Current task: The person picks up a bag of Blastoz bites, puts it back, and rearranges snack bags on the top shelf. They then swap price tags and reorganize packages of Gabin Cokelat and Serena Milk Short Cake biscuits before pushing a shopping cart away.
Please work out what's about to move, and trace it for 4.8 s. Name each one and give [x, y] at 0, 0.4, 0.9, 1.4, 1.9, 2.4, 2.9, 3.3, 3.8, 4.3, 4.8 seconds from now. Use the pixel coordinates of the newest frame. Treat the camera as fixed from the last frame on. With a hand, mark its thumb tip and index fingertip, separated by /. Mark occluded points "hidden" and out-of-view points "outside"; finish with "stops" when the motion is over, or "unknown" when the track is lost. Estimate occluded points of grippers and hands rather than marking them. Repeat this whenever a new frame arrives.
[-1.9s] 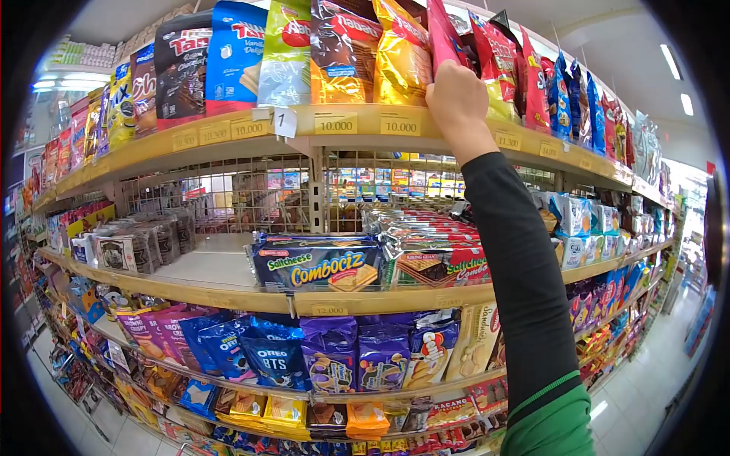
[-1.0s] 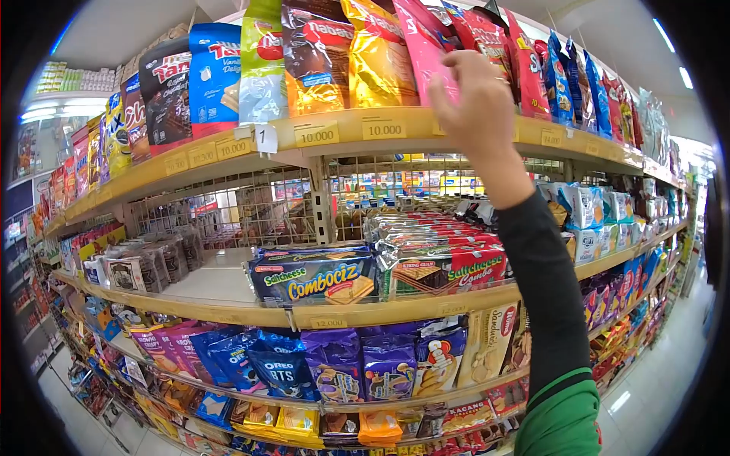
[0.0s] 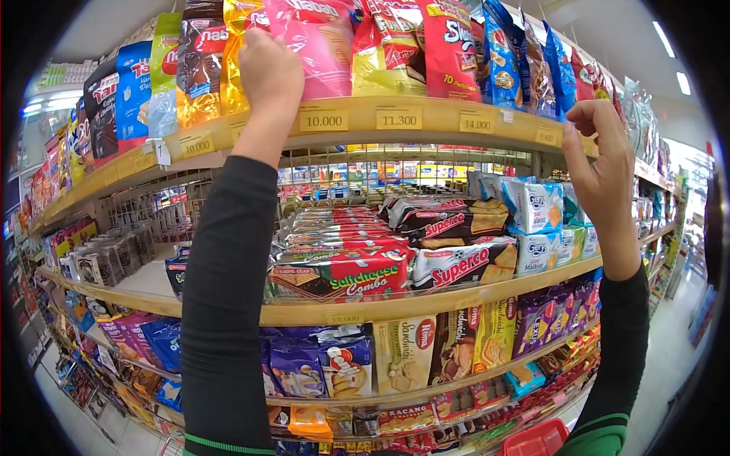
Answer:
pink Nabati wafer bag: [314, 46] [302, 32] [310, 41] [312, 41] [303, 37] [303, 37] [303, 37] [303, 37] hidden hidden hidden
left hand: [280, 38]/[267, 42] [259, 39]/[247, 43] [286, 34]/[266, 36] [273, 59]/[265, 19] [179, 164]/[161, 102] outside outside outside unknown
right hand: [571, 126]/[576, 118] [579, 140]/[583, 133] [554, 157]/[558, 150] [518, 167]/[521, 158] [515, 297]/[515, 290] [366, 440]/[368, 436] [280, 448]/[282, 439] outside/[318, 455] outside outside outside

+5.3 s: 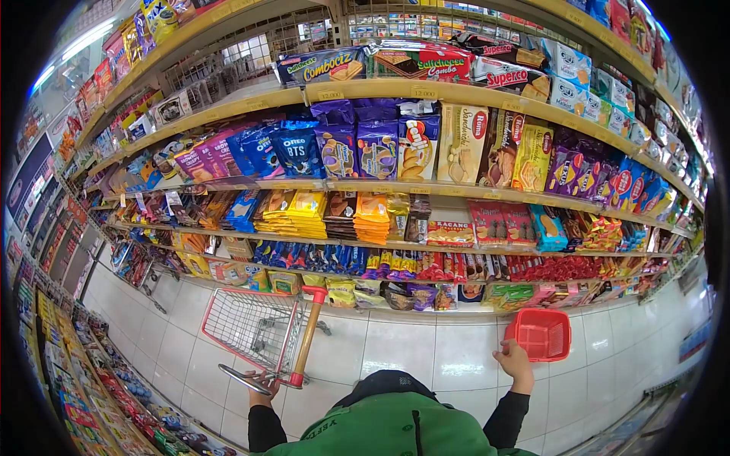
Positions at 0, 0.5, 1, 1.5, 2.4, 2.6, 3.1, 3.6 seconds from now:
right hand: [495, 355]/[504, 344] [489, 356]/[499, 346] [489, 359]/[499, 349] [491, 363]/[501, 354] [497, 368]/[506, 360] [497, 367]/[507, 358] [492, 363]/[501, 354] [488, 364]/[497, 356]

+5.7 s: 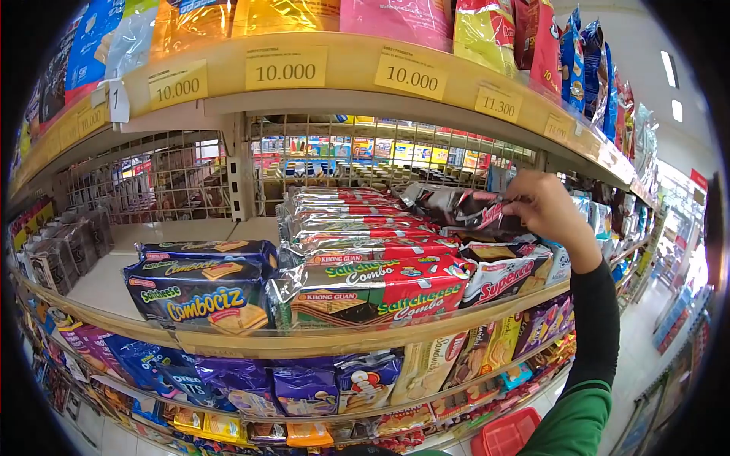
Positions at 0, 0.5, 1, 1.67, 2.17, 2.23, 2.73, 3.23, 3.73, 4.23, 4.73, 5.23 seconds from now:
black Superco biscuit pack: hidden hidden hidden [490, 213] [503, 238] [503, 238] [503, 238] [503, 238] hidden hidden hidden hidden

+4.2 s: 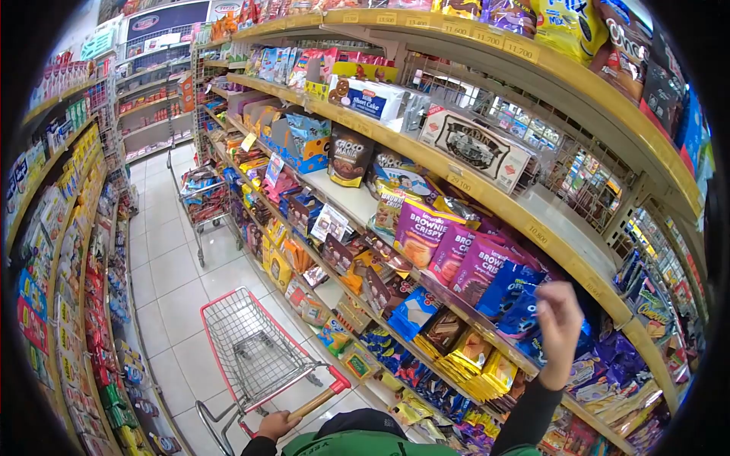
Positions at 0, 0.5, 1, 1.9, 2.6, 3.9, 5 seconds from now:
Gabin Cokelat biscuit pack: [473, 147] [476, 147] [474, 148] [494, 154] [446, 288] [365, 364] [372, 382]
left hand: [301, 420]/[288, 421] [301, 420]/[287, 421] [301, 420]/[287, 422] [298, 418]/[289, 415] [338, 334]/[340, 300] [303, 370]/[329, 323] [293, 384]/[322, 332]
right hand: [541, 304]/[542, 294] [518, 164]/[535, 146] [518, 166]/[532, 156] [537, 175]/[558, 161] [488, 352]/[514, 361] [399, 415]/[447, 376] [403, 424]/[428, 409]

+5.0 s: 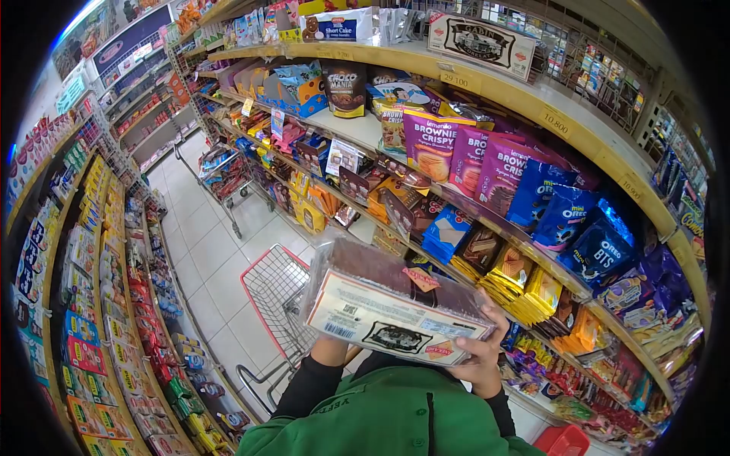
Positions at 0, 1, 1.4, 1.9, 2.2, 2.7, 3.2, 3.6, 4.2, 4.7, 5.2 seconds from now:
Gabin Cokelat biscuit pack: [399, 313] [413, 303] [415, 311] [416, 316] [415, 313] [417, 311] [413, 315] [408, 320] [425, 318] [484, 272] [496, 185]
left hand: [312, 326]/[337, 266] [367, 313]/[347, 256] [370, 299]/[361, 276] [366, 297]/[368, 272] [363, 290]/[369, 278] [359, 316]/[367, 287] [352, 317]/[362, 278] [345, 309]/[360, 285] [367, 308]/[374, 294] [377, 286]/[412, 249] [415, 198]/[392, 146]
right hand: [434, 359]/[456, 340] [492, 307]/[461, 304] [463, 332]/[468, 303] [478, 321]/[462, 323] [480, 315]/[460, 323] [486, 311]/[469, 313] [479, 327]/[471, 312] [471, 341]/[471, 306] [474, 334]/[481, 305] [528, 306]/[528, 278] [561, 242]/[592, 160]

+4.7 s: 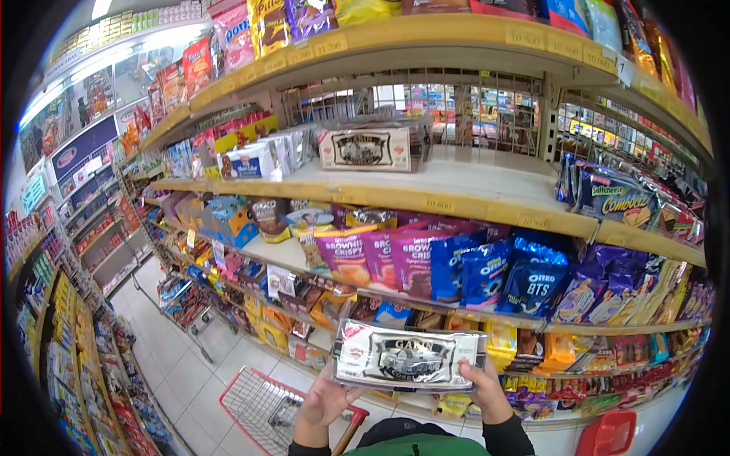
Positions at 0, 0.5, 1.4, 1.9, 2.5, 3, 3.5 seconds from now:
Gabin Cokelat biscuit pack: [408, 356] [383, 289] [359, 157] [361, 164] stops
Gabin Cokelat biscuit pack: hidden hidden hidden [380, 117] [380, 120] [396, 106] [483, 109]
left hand: [314, 391]/[343, 354] [324, 318]/[301, 277] [310, 154]/[308, 134] [319, 172]/[312, 152] stops
right hand: [462, 368]/[460, 342] [454, 315]/[461, 235] [399, 172]/[417, 151] [419, 96]/[423, 84] [397, 124]/[400, 119] [423, 112]/[428, 92] [515, 122]/[528, 95]

